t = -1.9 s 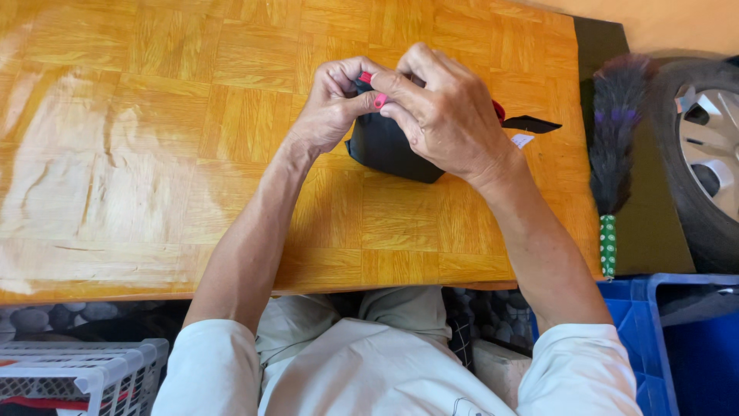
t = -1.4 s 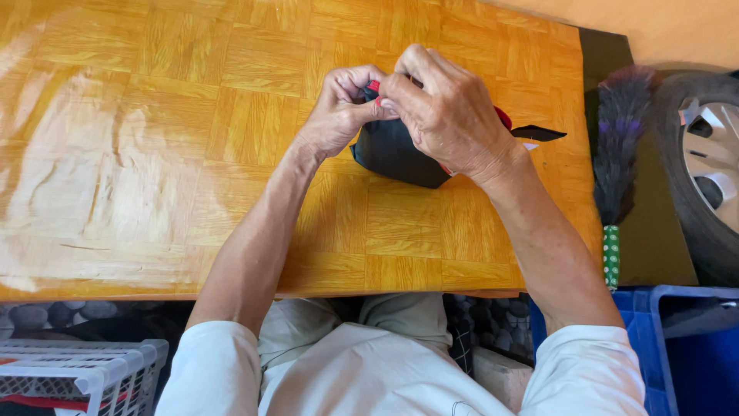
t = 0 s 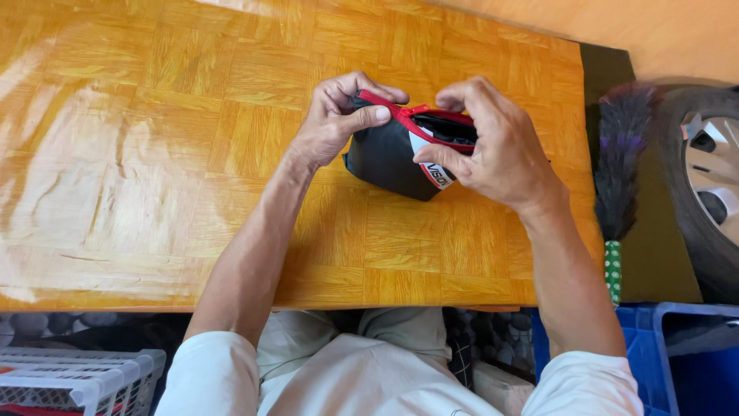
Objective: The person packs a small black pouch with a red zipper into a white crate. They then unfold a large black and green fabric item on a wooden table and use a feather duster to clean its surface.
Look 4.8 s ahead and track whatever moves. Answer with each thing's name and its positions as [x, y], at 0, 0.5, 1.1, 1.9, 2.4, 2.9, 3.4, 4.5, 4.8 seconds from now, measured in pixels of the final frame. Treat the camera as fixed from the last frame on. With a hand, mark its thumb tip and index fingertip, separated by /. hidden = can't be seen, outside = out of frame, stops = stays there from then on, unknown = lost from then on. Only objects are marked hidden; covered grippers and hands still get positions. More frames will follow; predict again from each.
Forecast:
small black pouch with red zipper: [406, 147] [398, 150] [400, 150] [396, 151] [394, 153] [390, 153] stops
left hand: [389, 115]/[389, 104] [407, 148]/[393, 105] [412, 140]/[388, 103] [414, 140]/[390, 104] [412, 140]/[388, 104] [411, 144]/[388, 104] [407, 146]/[390, 104] stops
right hand: [412, 157]/[443, 102] [421, 141]/[418, 125] [420, 129]/[419, 123] [416, 128]/[413, 115] [413, 135]/[418, 126] [414, 134]/[422, 133] [412, 131]/[413, 131] stops

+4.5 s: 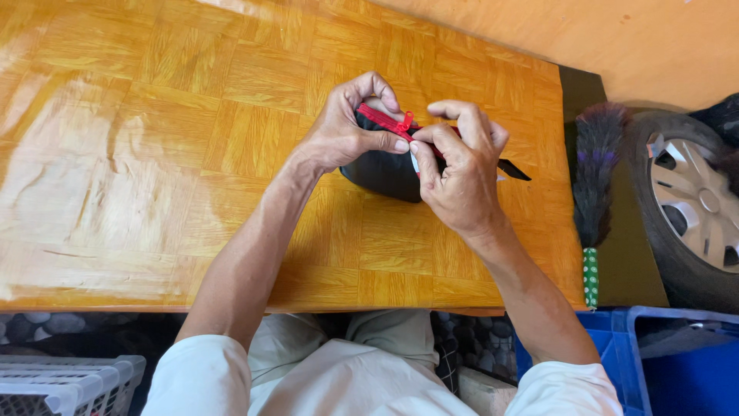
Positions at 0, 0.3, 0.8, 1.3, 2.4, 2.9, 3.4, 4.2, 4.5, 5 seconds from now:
small black pouch with red zipper: [390, 158] [391, 158] [395, 158] [397, 157] [411, 152] [417, 153] [416, 153] [421, 154] [426, 155] [428, 148]
left hand: [409, 150]/[391, 112] [409, 147]/[390, 110] [413, 144]/[392, 110] [411, 146]/[388, 119] [406, 136]/[412, 93] [428, 133]/[424, 116] [429, 134]/[418, 123] [428, 132]/[421, 125] [424, 131]/[419, 125] [428, 118]/[418, 118]
right hand: [413, 140]/[415, 142] [415, 137]/[421, 142] [425, 135]/[429, 124] [410, 121]/[407, 123] [429, 146]/[444, 127] [434, 136]/[440, 130] [423, 127]/[419, 107] [487, 136]/[452, 127] [505, 146]/[474, 137] [501, 148]/[487, 143]

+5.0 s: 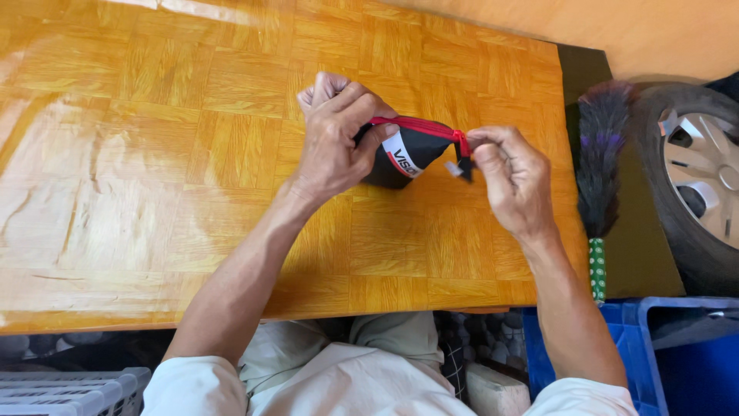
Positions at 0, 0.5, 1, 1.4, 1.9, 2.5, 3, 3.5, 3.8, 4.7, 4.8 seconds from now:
small black pouch with red zipper: [404, 150] [407, 127] [381, 148] [384, 151] [385, 147] [384, 144] [388, 143] [372, 157] [384, 147] [372, 145] [373, 143]
left hand: [400, 119]/[390, 119] [391, 126]/[365, 111] [381, 98]/[369, 105] [385, 98]/[362, 110] [358, 86]/[357, 94] [350, 75]/[348, 109] [374, 94]/[368, 114] [330, 92]/[342, 98] [374, 106]/[359, 101] [368, 97]/[337, 98] [373, 107]/[349, 109]
right hand: [481, 145]/[469, 140] [464, 101]/[458, 126] [401, 108]/[397, 115] [409, 111]/[399, 121] [411, 132]/[401, 110] [404, 129]/[397, 123] [413, 125]/[397, 121] [389, 157]/[388, 118] [409, 107]/[406, 119] [380, 132]/[385, 122] [373, 141]/[379, 126]

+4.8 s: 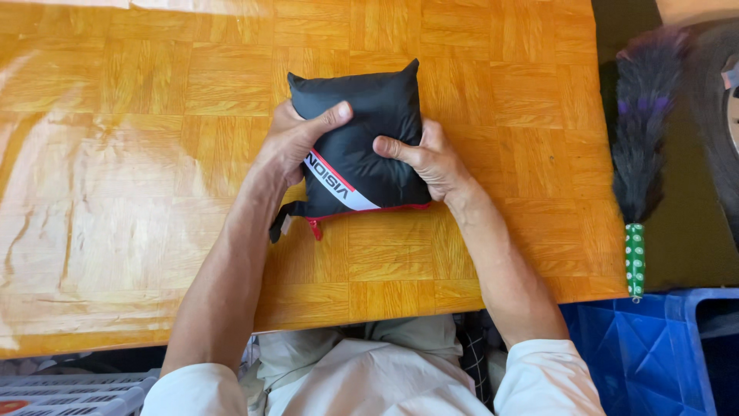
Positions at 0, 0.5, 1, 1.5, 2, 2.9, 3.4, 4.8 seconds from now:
small black pouch with red zipper: [361, 141] [353, 135] [374, 147] [354, 146] [355, 148] [216, 213] outside outside
left hand: [357, 102]/[334, 103] [348, 96]/[324, 90] [348, 100]/[325, 113] [361, 125]/[356, 90] [364, 131]/[355, 99] [184, 231]/[81, 189] outside outside
right hand: [360, 141]/[367, 122] [367, 164]/[371, 122] [402, 85]/[394, 124] [357, 140]/[362, 93] [361, 141]/[364, 102] [225, 250]/[239, 180] outside outside

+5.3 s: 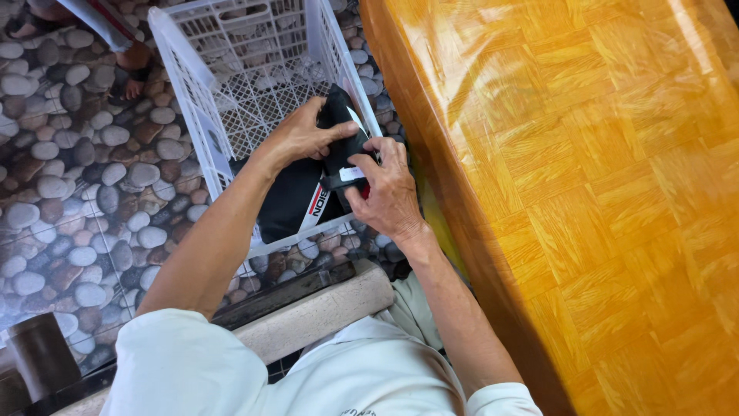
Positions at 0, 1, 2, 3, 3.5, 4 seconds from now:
small black pouch with red zipper: [346, 139] [388, 199] hidden hidden hidden hidden
left hand: [358, 128]/[332, 110] [389, 280]/[353, 242] [573, 387]/[603, 363] outside outside outside
right hand: [352, 181]/[353, 163] [448, 330]/[459, 301] outside outside outside outside

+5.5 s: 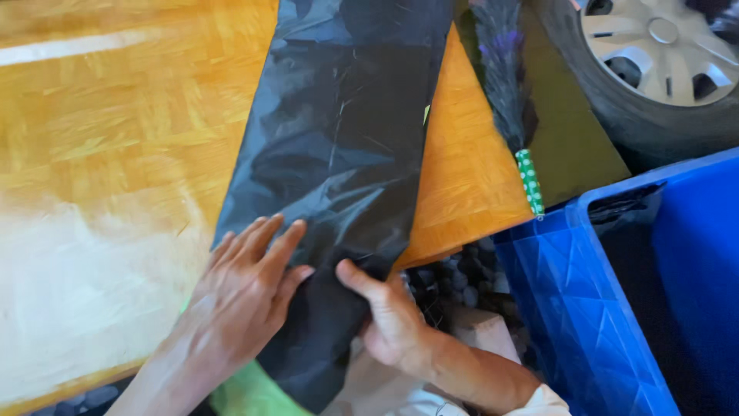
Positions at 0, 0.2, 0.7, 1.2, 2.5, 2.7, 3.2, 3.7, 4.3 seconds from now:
large black and green fabric: [329, 173] [244, 194] [190, 198] [200, 130] [205, 135] stops
feather duster with green dotted handle: [508, 87] [508, 87] [508, 87] [527, 69] [260, 41] [28, 183] [69, 51] [135, 126] [390, 58]
left hand: [306, 273]/[300, 224] [212, 316]/[190, 275] [194, 328]/[151, 281] [173, 256]/[157, 199] [148, 226]/[57, 189] [153, 228]/[58, 194] [149, 224]/[49, 183] [147, 226]/[53, 184] [142, 222]/[54, 181]
right hand: [341, 265]/[341, 247] [206, 330]/[202, 320] [412, 94]/[431, 92] [541, 148]/[549, 133] [336, 158]/[312, 97] [200, 213]/[150, 188] [180, 127]/[100, 61] [276, 181]/[229, 148] [465, 175]/[438, 128]

